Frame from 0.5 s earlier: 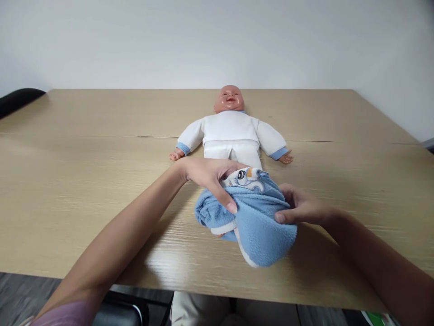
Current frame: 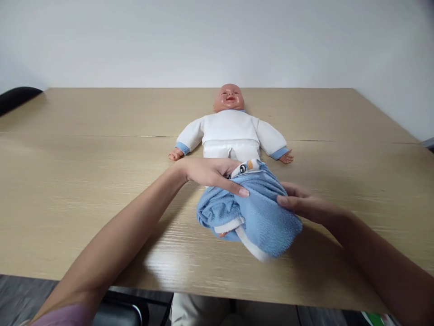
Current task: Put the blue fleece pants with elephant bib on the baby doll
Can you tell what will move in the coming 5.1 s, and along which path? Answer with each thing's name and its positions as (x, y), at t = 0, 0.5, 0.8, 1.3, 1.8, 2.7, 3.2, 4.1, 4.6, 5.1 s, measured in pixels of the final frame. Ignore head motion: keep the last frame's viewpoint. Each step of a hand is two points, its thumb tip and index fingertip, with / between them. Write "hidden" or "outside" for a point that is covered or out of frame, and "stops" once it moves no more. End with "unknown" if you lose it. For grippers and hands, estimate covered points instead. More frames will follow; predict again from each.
blue fleece pants with elephant bib: (250, 207) (251, 212) (252, 207) (249, 203) (251, 198) (246, 229) (247, 227) (246, 224) (257, 212) (248, 210)
left hand: (246, 201)/(245, 200) (231, 226)/(248, 215) (244, 206)/(252, 204) (228, 220)/(255, 206) (243, 210)/(262, 196) (256, 228)/(257, 207) (244, 224)/(245, 201) (262, 225)/(259, 197) (268, 226)/(268, 197) (230, 228)/(227, 189)

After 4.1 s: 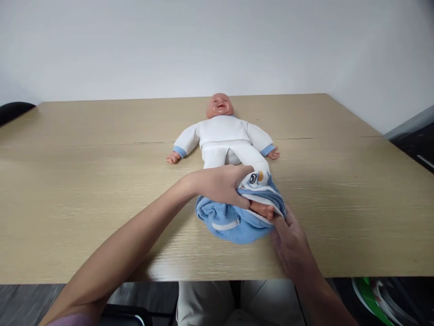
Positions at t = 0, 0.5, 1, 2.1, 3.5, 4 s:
blue fleece pants with elephant bib: (243, 212) (251, 200) (243, 199) (243, 198) (234, 185) (234, 182)
left hand: (255, 208)/(252, 187) (260, 206)/(258, 184) (228, 215)/(224, 183) (216, 179)/(214, 181) (205, 150)/(204, 153) (211, 142)/(204, 142)
right hand: (266, 207)/(265, 201) (271, 199)/(270, 189) (277, 207)/(267, 188) (259, 172)/(250, 168) (251, 153)/(244, 155) (241, 143)/(240, 148)

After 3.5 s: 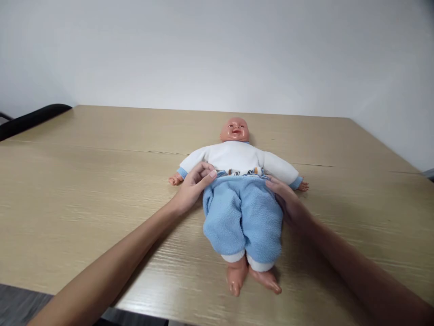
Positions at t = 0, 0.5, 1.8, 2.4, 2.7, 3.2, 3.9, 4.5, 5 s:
baby doll in white top: (239, 174) (239, 174) (239, 174) (239, 174) (239, 174) (239, 178) (236, 177) (232, 181) (236, 177)
blue fleece pants with elephant bib: (243, 214) (243, 210) (239, 216) (241, 214) (241, 214) (241, 213) (236, 213) (232, 214) (232, 211)
left hand: (216, 173)/(214, 175) (224, 165)/(216, 162) (212, 169)/(207, 172) (212, 170)/(211, 169) (210, 184)/(210, 188) (207, 181)/(205, 186) (204, 166)/(207, 166) (205, 162)/(204, 173) (208, 170)/(210, 170)
right hand: (264, 181)/(257, 181) (254, 169)/(253, 173) (264, 177)/(259, 176) (261, 175)/(262, 183) (265, 179)/(262, 186) (270, 176)/(259, 173) (266, 176)/(259, 174) (258, 174)/(259, 180) (264, 176)/(258, 174)

